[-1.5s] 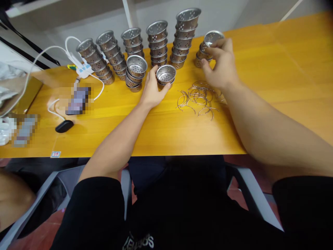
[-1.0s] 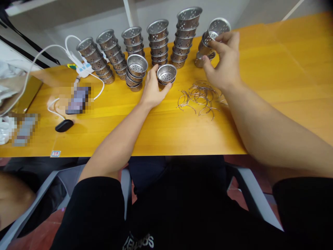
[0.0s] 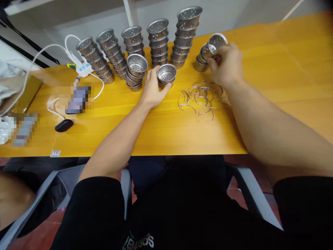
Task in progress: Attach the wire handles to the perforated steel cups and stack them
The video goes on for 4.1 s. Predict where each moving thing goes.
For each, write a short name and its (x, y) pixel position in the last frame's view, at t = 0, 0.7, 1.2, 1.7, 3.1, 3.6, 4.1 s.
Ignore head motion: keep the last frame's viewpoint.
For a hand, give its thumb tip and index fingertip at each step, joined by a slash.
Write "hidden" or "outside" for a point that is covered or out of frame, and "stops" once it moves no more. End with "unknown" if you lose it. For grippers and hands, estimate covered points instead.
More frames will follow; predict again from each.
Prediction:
perforated steel cup: (217, 43) (177, 72) (170, 77) (170, 74) (166, 73) (170, 76) (176, 83)
curved wire handle: hidden hidden hidden hidden (194, 71) (180, 70) (183, 75)
left hand: (170, 83)/(161, 67) (178, 89)/(169, 60) (177, 89)/(170, 61) (176, 84)/(166, 55) (170, 83)/(160, 59) (172, 87)/(167, 59) (184, 94)/(176, 69)
right hand: (207, 61)/(205, 60) (179, 89)/(172, 82) (177, 85)/(167, 78) unknown

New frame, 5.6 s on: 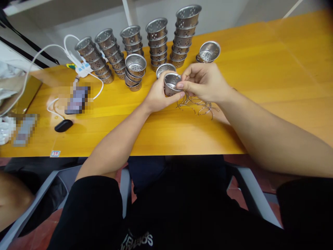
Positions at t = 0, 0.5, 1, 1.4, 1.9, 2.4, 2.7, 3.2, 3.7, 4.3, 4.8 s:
perforated steel cup: (173, 84) (170, 79) (169, 77) (170, 77) (171, 78) (170, 75) (186, 57) (174, 71) (168, 69) stops
short stack of steel cups: (164, 70) (164, 70) (164, 70) (164, 70) (164, 70) (164, 70) (164, 70) (164, 70) (163, 81) (165, 83) (165, 83)
left hand: (182, 93)/(177, 75) (178, 87)/(173, 64) (175, 87)/(166, 60) (177, 87)/(169, 60) (175, 89)/(171, 63) (179, 85)/(168, 57) (176, 85)/(159, 56) (177, 84)/(167, 60) (175, 82)/(166, 64) (136, 59)/(121, 74) (149, 78)/(130, 59)
right hand: (173, 91)/(183, 83) (170, 84)/(172, 72) (174, 86)/(171, 84) (172, 83)/(171, 80) (171, 83)/(171, 82) (167, 95)/(169, 82) (182, 71)/(184, 69) (171, 85)/(174, 74) (169, 92)/(172, 62) stops

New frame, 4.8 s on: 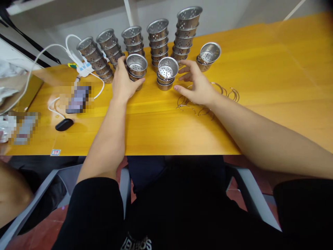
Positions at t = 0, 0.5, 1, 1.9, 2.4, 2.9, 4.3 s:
perforated steel cup: (168, 69) (168, 69) (161, 72) (166, 67) (164, 68) (163, 69) (161, 65)
short stack of steel cups: (165, 83) (165, 83) (161, 85) (159, 83) (159, 83) (159, 83) (158, 78)
medium stack of steel cups: (136, 72) (141, 71) (140, 69) (145, 70) stops
left hand: (149, 78)/(130, 60) (151, 76)/(137, 67) (150, 76)/(136, 64) (155, 77)/(143, 66) (154, 78)/(142, 66) (153, 78)/(141, 67) (179, 101)/(180, 90)
right hand: (171, 92)/(173, 63) (170, 94)/(170, 64) (165, 95)/(163, 71) (155, 82)/(160, 75) (157, 83)/(159, 74) (158, 81)/(158, 73) (205, 67)/(203, 64)

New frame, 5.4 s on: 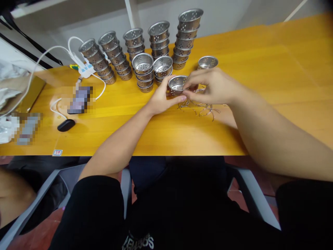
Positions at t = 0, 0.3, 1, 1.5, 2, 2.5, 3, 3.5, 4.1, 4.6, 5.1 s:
curved wire handle: hidden hidden (196, 91) (194, 75) (182, 77) (182, 79) (180, 82) (178, 88) (176, 89) stops
left hand: (184, 98)/(179, 76) (184, 94)/(180, 76) (180, 96)/(177, 78) (185, 95)/(177, 76) (187, 95)/(177, 76) (186, 96)/(176, 76) (187, 97)/(177, 82) (184, 102)/(178, 84) (184, 100)/(178, 84) (185, 94)/(176, 79) (184, 95)/(176, 78)
right hand: (182, 97)/(181, 96) (201, 78)/(194, 76) (202, 90)/(198, 91) (197, 77)/(194, 79) (176, 77)/(177, 77) (174, 80)/(178, 80) (171, 82)/(178, 83) (181, 94)/(183, 87) (175, 95)/(182, 88) (178, 88)/(182, 86) (178, 99)/(179, 92)

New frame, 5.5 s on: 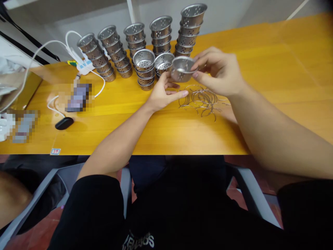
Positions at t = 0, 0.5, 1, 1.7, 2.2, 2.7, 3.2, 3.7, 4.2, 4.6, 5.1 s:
perforated steel cup: (183, 69) (167, 48) (165, 56) stops
perforated steel cup: (212, 59) (212, 59) (212, 59) (208, 66) (178, 81) (177, 85) stops
curved wire handle: hidden hidden hidden hidden hidden hidden (199, 87) (199, 73) (192, 74) (190, 73) (189, 76)
left hand: (187, 93)/(177, 76) (183, 95)/(179, 90) (181, 94)/(179, 89) (178, 93)/(178, 87) (182, 94)/(178, 73) (181, 96)/(177, 76) (180, 95)/(176, 76) (182, 95)/(176, 76) (182, 94)/(175, 75) (184, 97)/(178, 77) (183, 94)/(176, 74)
right hand: (190, 76)/(190, 75) (169, 61)/(168, 55) (168, 69)/(167, 61) (210, 72)/(210, 67) (184, 92)/(183, 88) (199, 95)/(198, 92) (202, 88)/(199, 89) (197, 77)/(199, 77) (186, 76)/(191, 77) (184, 74)/(185, 75) (181, 80)/(189, 80)

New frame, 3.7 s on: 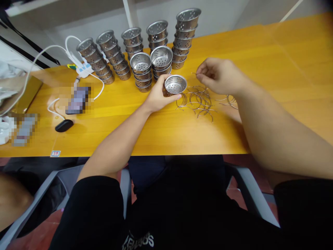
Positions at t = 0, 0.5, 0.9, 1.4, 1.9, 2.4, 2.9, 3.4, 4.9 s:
curved wire handle: (196, 74) (188, 75) (186, 74) (185, 77) (183, 79) (181, 81) (179, 86) stops
left hand: (180, 96)/(173, 78) (180, 95)/(173, 77) (181, 98)/(176, 79) (181, 95)/(174, 75) (183, 99)/(176, 78) (188, 99)/(178, 81) (186, 96)/(178, 86) (186, 98)/(178, 85) (184, 95)/(176, 79)
right hand: (193, 78)/(195, 78) (182, 78)/(188, 78) (180, 76)/(182, 76) (178, 82)/(186, 81) (173, 82)/(185, 82) (172, 84)/(180, 82) (180, 87)/(183, 86) (174, 94)/(180, 88) (178, 92)/(179, 90)

